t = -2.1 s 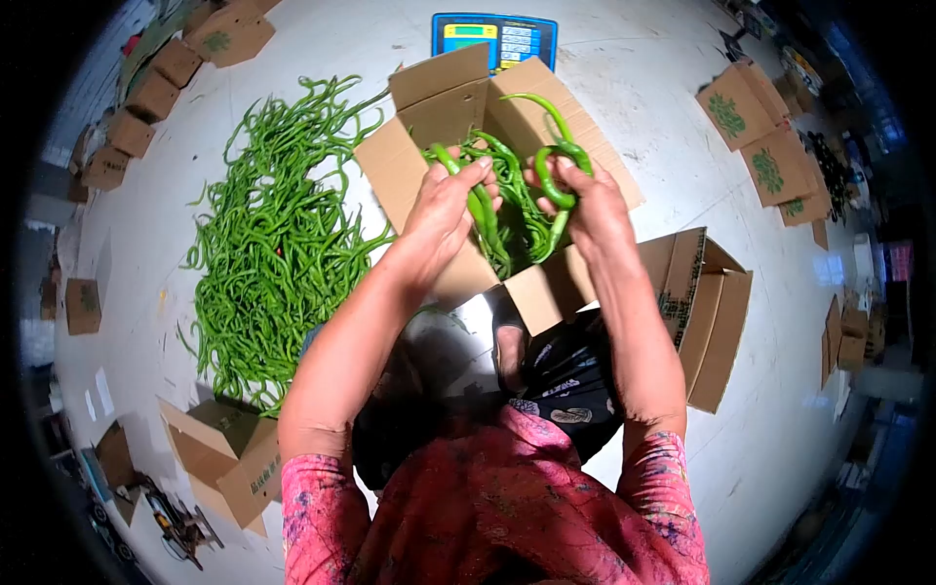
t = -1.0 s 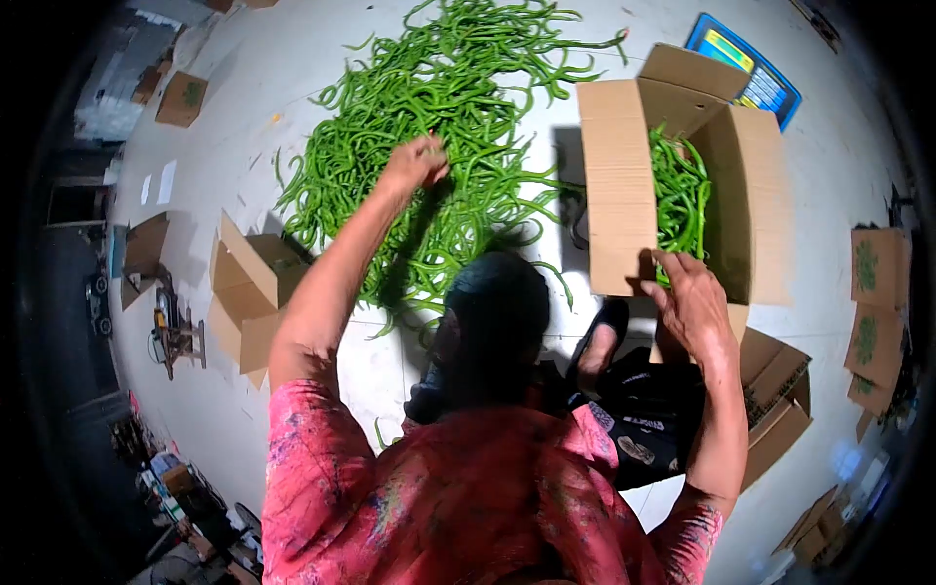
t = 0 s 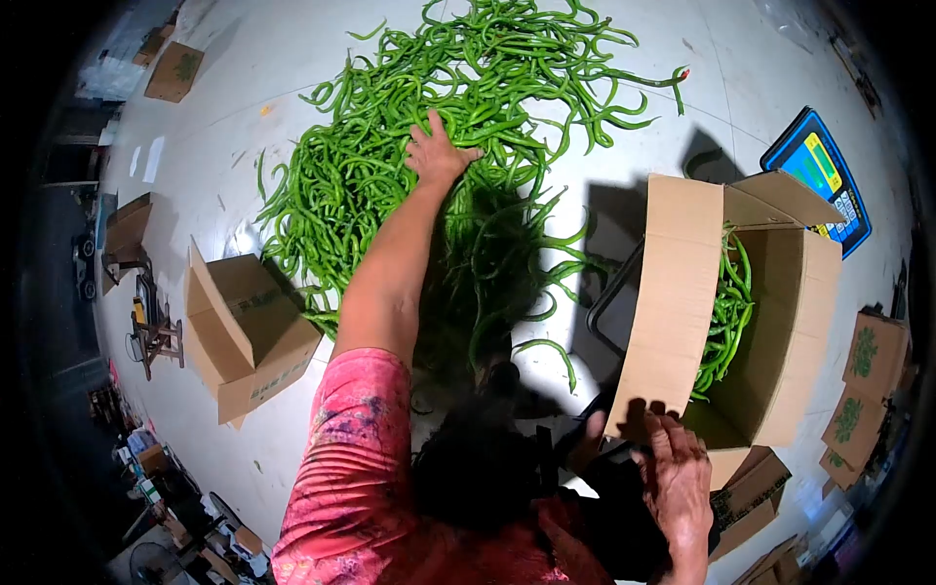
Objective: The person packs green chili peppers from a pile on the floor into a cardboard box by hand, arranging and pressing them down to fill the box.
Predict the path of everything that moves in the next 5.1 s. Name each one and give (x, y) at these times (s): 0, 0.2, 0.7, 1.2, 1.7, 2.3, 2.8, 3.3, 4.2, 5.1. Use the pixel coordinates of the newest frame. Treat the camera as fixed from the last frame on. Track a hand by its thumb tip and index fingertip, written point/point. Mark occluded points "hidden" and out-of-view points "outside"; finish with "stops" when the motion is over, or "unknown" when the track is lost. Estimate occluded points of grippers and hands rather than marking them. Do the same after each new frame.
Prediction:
bunch of green chili peppers: hidden (460, 133) (456, 130) (452, 145) (383, 194) (263, 359) hidden (804, 523) (777, 475) (770, 528)
left hand: (481, 155)/(430, 112) (491, 164)/(448, 120) (471, 155)/(453, 131) (461, 167)/(446, 147) (387, 185)/(386, 169) (214, 401)/(234, 306) unknown
right hand: (644, 458)/(656, 414) (639, 458)/(649, 412) (643, 441)/(650, 402) (638, 463)/(649, 419) (641, 480)/(652, 444) (645, 497)/(662, 467) (735, 496)/(779, 449) (810, 429)/(807, 395) (821, 466)/(819, 437) (795, 474)/(807, 405)

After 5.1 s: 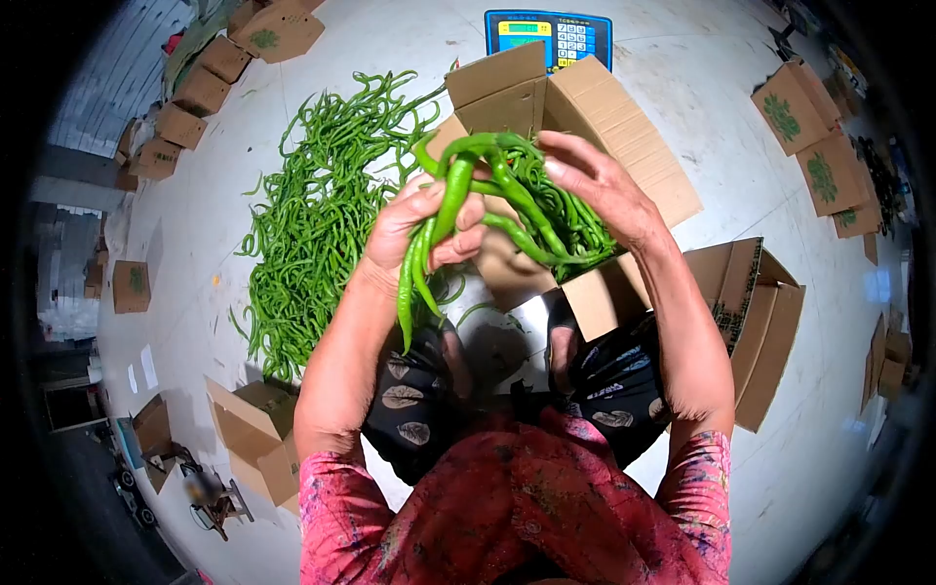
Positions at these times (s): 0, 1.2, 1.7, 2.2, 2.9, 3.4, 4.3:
bunch of green chili peppers: (471, 190) (591, 139) (604, 119) (589, 115) hidden hidden hidden
left hand: (432, 187)/(486, 175) (460, 144)/(474, 141) (430, 79)/(444, 63) (451, 112)/(461, 106) (382, 338)/(378, 333) (356, 271)/(325, 256) (355, 240)/(322, 251)
right hand: (549, 169)/(543, 141) (592, 160)/(593, 147) (602, 142)/(608, 128) (580, 145)/(608, 110) (518, 277)/(522, 248) (519, 279)/(505, 252) (502, 291)/(484, 262)

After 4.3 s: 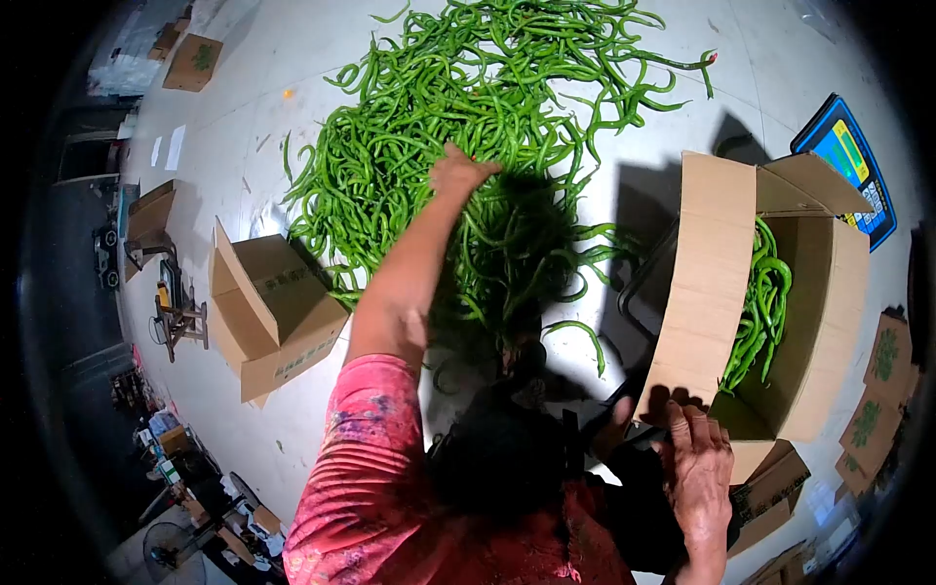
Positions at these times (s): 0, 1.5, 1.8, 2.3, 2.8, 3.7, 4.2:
bunch of green chili peppers: (465, 158) (444, 204) (378, 211) (505, 367) (775, 488) (799, 440) (791, 448)
left hand: (500, 168)/(447, 149) (449, 198)/(424, 170) (366, 206)/(394, 196) (480, 455)/(596, 195) (783, 514)/(826, 414) (796, 437)/(810, 365) (795, 472)/(834, 379)
right hand: (670, 445)/(680, 403) (666, 457)/(680, 413) (662, 476)/(675, 434) (687, 522)/(705, 486) (758, 525)/(761, 497) (859, 465)/(854, 449) (856, 445)/(850, 428)

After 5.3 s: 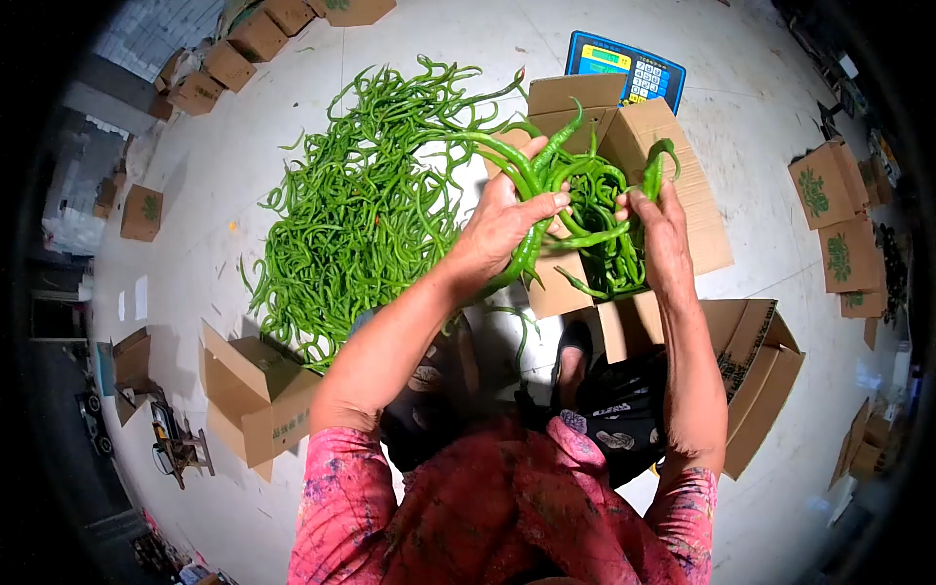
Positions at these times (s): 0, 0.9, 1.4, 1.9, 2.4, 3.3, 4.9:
bunch of green chili peppers: (535, 197) (583, 217) (586, 215) (581, 212) hidden hidden hidden
long green chili pepper: hidden hidden (678, 184) (667, 188) (639, 200) (615, 263) hidden
left hand: (568, 200)/(545, 148) (601, 263)/(615, 204) (571, 187)/(576, 169) (594, 199)/(590, 168) (622, 201)/(625, 183) (572, 163)/(584, 180) (346, 358)/(344, 354)
right hand: (635, 193)/(632, 182) (611, 203)/(606, 191) (681, 187)/(667, 171) (664, 203)/(669, 197) (641, 215)/(650, 199) (616, 221)/(601, 224) (596, 253)/(592, 246)

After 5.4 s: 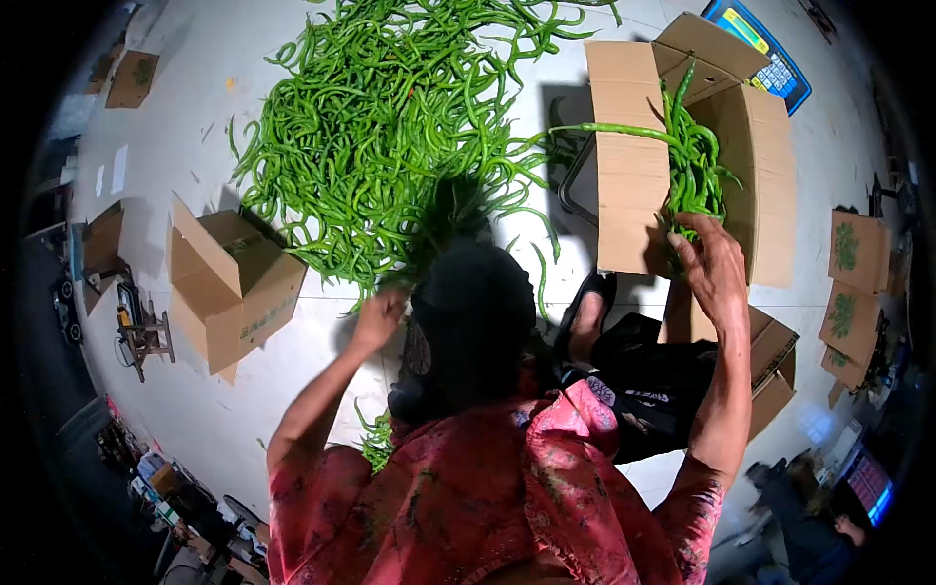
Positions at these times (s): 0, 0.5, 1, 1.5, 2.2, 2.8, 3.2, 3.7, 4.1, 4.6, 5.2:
long green chili pepper: (622, 129) (622, 129) (622, 129) (622, 129) (622, 129) (641, 131) (782, 157) hidden hidden hidden hidden
bunch of green chili peppers: hidden hidden hidden hidden (475, 146) (408, 125) (345, 82) (629, 22) (763, 113) (790, 184) (757, 172)
left hand: (400, 309)/(400, 304) (522, 167)/(532, 140) (529, 157)/(526, 134) (478, 157)/(460, 135) (481, 161)/(479, 145) (414, 127)/(400, 104) (317, 67)/(325, 46) outside (775, 98)/(773, 73) (806, 208)/(800, 162) (782, 174)/(771, 143)
right hand: (680, 237)/(685, 220) (656, 244)/(657, 218) (648, 260)/(647, 224) (646, 267)/(646, 229) (702, 218)/(705, 195) (677, 153)/(679, 136) (784, 168)/(789, 170) (666, 232)/(675, 196) (786, 233)/(795, 217) (792, 247)/(796, 200) (812, 215)/(799, 183)

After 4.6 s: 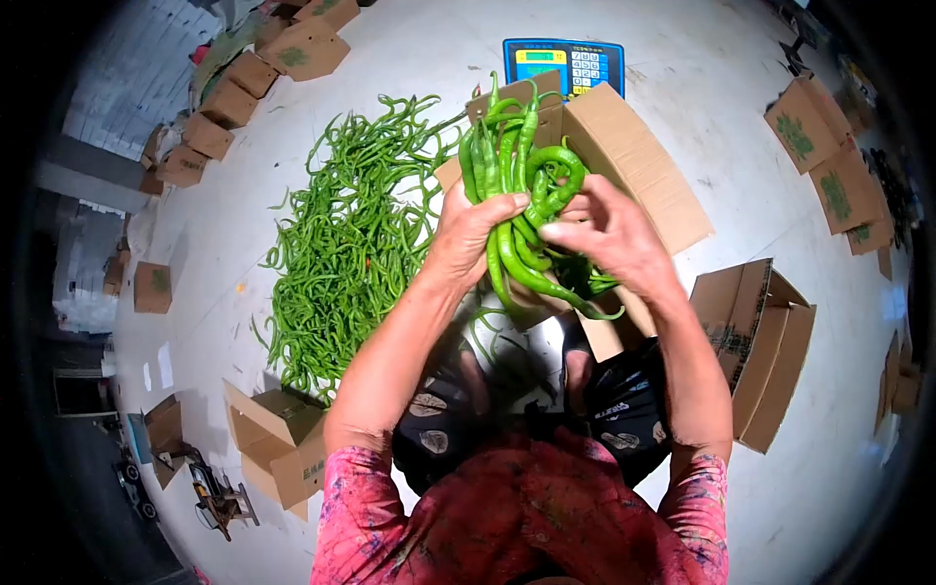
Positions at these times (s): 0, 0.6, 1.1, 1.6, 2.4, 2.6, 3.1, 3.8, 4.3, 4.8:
bunch of green chili peppers: (515, 190) (510, 199) (502, 197) (509, 191) (495, 192) (495, 194) (531, 204) (504, 210) (525, 210) (539, 211)
left hand: (526, 196)/(524, 162) (519, 184)/(519, 163) (506, 169)/(508, 156) (518, 164)/(515, 154) (482, 160)/(484, 150) (479, 158)/(480, 149) (537, 184)/(548, 172) (504, 175)/(526, 153) (520, 169)/(533, 156) (518, 174)/(529, 162)
right hand: (548, 228)/(555, 185) (617, 169)/(597, 155) (575, 210)/(581, 187) (537, 241)/(531, 219) (594, 249)/(573, 223) (609, 234)/(589, 208) (589, 197)/(584, 183) (624, 193)/(608, 173) (559, 213)/(548, 186) (561, 224)/(548, 199)

